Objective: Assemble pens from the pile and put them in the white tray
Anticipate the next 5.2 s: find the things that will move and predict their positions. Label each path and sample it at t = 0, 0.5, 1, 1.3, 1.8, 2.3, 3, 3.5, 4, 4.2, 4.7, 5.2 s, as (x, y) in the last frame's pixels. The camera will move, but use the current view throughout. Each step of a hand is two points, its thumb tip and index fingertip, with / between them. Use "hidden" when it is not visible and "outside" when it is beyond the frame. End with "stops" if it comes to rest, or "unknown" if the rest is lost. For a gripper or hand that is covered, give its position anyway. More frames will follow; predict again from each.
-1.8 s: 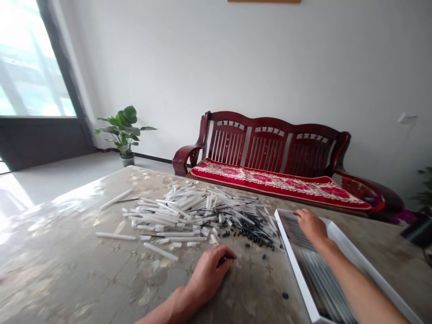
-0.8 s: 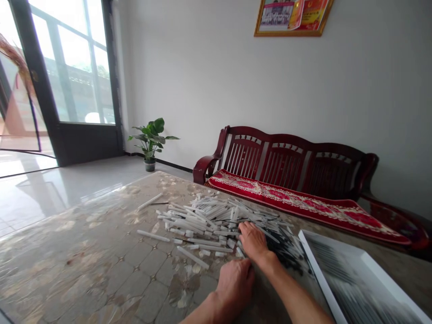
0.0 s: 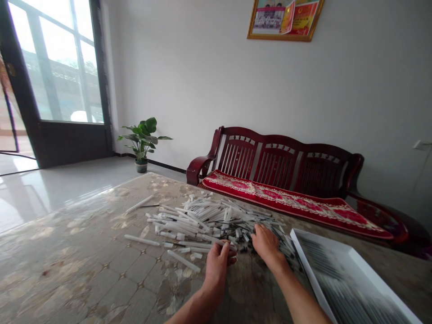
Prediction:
translucent white pen barrel: (221, 242) (213, 241) (219, 241) (227, 246) (223, 245) (224, 246) (231, 248) stops
thin black ink refill: hidden (257, 242) (248, 258) (246, 258) hidden hidden hidden hidden hidden hidden hidden hidden
left hand: (232, 238)/(229, 244) (223, 236)/(221, 243) (225, 235)/(223, 242) (238, 245)/(234, 249) (231, 242)/(229, 247) (230, 244)/(228, 246) (236, 247)/(234, 247) (241, 248)/(237, 249) (243, 250)/(239, 253) stops
right hand: (247, 230)/(249, 225) (257, 243)/(251, 242) (257, 261)/(251, 261) (255, 262)/(248, 260) (262, 254)/(253, 242) (258, 257)/(250, 255) (249, 258)/(248, 250) (250, 258)/(248, 253) (252, 255)/(249, 260) (253, 252)/(251, 269) (255, 252)/(250, 267) (251, 254)/(249, 265)

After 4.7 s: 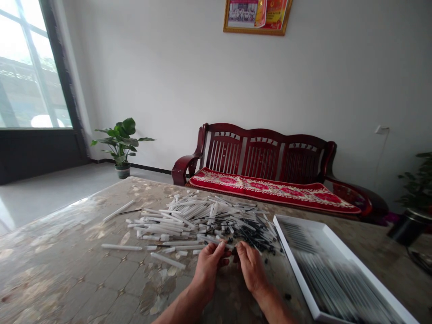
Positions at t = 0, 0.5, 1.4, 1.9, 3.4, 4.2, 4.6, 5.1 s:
translucent white pen barrel: (217, 242) (217, 242) (219, 242) (232, 232) (229, 242) (228, 246) (227, 251) (342, 283)
left hand: (227, 242)/(226, 245) (228, 241)/(226, 247) (231, 245)/(229, 248) (197, 249)/(200, 246) (216, 241)/(213, 238) (219, 239)/(216, 232) stops
right hand: (238, 242)/(235, 256) (234, 245)/(234, 254) (234, 244)/(232, 259) (240, 242)/(238, 248) (245, 246)/(239, 246) (242, 256)/(238, 257) (238, 266)/(231, 264) (334, 271)/(332, 271)

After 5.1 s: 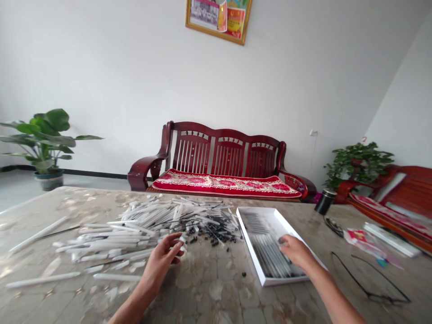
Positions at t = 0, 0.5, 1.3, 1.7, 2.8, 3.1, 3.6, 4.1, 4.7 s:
translucent white pen barrel: hidden hidden (154, 253) (162, 244) (189, 241) (180, 237) (180, 238) (176, 241) (189, 245)
thin black ink refill: hidden hidden hidden hidden hidden (220, 229) (216, 231) (214, 233) (197, 236)
left hand: (184, 240)/(182, 236) (171, 237)/(172, 236) (116, 239)/(123, 233) (138, 233)/(147, 232) (178, 250)/(185, 245) (171, 244)/(177, 239) (171, 245)/(177, 240) (169, 246)/(177, 243) (182, 249)/(187, 246)

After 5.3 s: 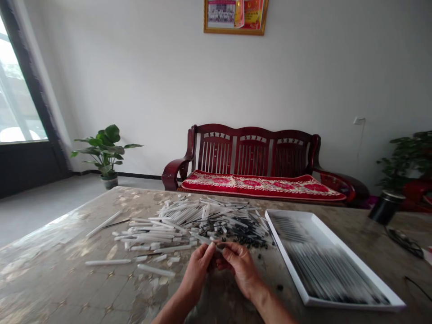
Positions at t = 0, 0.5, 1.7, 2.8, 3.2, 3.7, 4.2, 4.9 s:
translucent white pen barrel: (219, 248) (204, 242) (206, 244) (206, 244) (207, 245) stops
small black pen tip: hidden (261, 246) (228, 245) (226, 242) (226, 250) hidden hidden hidden
left hand: (216, 243)/(219, 253) (214, 240)/(210, 245) (216, 243)/(213, 245) (218, 246)/(215, 248) (218, 245)/(215, 248) (219, 245)/(215, 248) (220, 245)/(216, 249) (222, 249)/(217, 251)
right hand: (224, 247)/(218, 245) (258, 250)/(260, 251) (226, 247)/(230, 248) (228, 248)/(225, 244) (228, 249)/(226, 256) (226, 246)/(228, 256) (226, 246)/(229, 261) (227, 244)/(230, 261)

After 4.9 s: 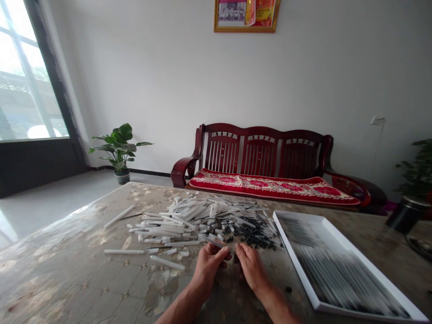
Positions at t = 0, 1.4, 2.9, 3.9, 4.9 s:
translucent white pen barrel: (217, 243) (232, 234) (223, 241) (224, 243) (354, 266)
left hand: (230, 247)/(225, 248) (181, 252)/(190, 247) (203, 233)/(202, 231) (212, 231)/(209, 225) (227, 249)/(225, 247)
right hand: (235, 242)/(237, 259) (240, 240)/(239, 246) (238, 246)/(233, 244) (236, 251)/(237, 255) (353, 265)/(357, 274)

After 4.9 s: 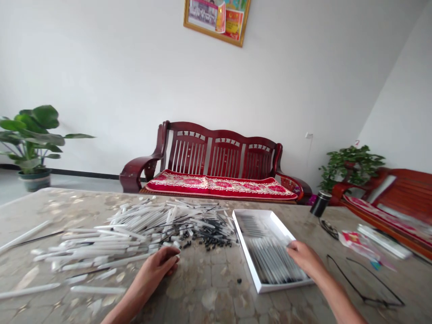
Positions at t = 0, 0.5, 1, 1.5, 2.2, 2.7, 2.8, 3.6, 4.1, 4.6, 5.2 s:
translucent white pen barrel: (288, 248) (286, 264) hidden hidden hidden hidden hidden hidden hidden hidden hidden
translucent white pen barrel: hidden hidden hidden (131, 261) (164, 250) (166, 251) (165, 251) (156, 249) (155, 248) (157, 247) (177, 257)
thin black ink refill: hidden hidden hidden hidden hidden hidden hidden (208, 245) (207, 245) (207, 246) (195, 258)
left hand: (182, 257)/(180, 255) (182, 257)/(180, 255) (142, 237)/(145, 235) (94, 241)/(102, 237) (165, 240)/(163, 246) (176, 247)/(173, 251) (173, 246)/(170, 250) (161, 244)/(158, 247) (159, 244)/(155, 247) (163, 241)/(158, 247) (178, 249)/(175, 252)
right hand: (287, 248)/(289, 255) (291, 264)/(291, 271) (235, 261)/(231, 264) (152, 258)/(148, 255) (182, 252)/(177, 253) (222, 238)/(219, 240) (222, 238)/(219, 241) (212, 244)/(209, 248) (212, 244)/(208, 249) (211, 245)/(207, 249) (188, 258)/(192, 258)

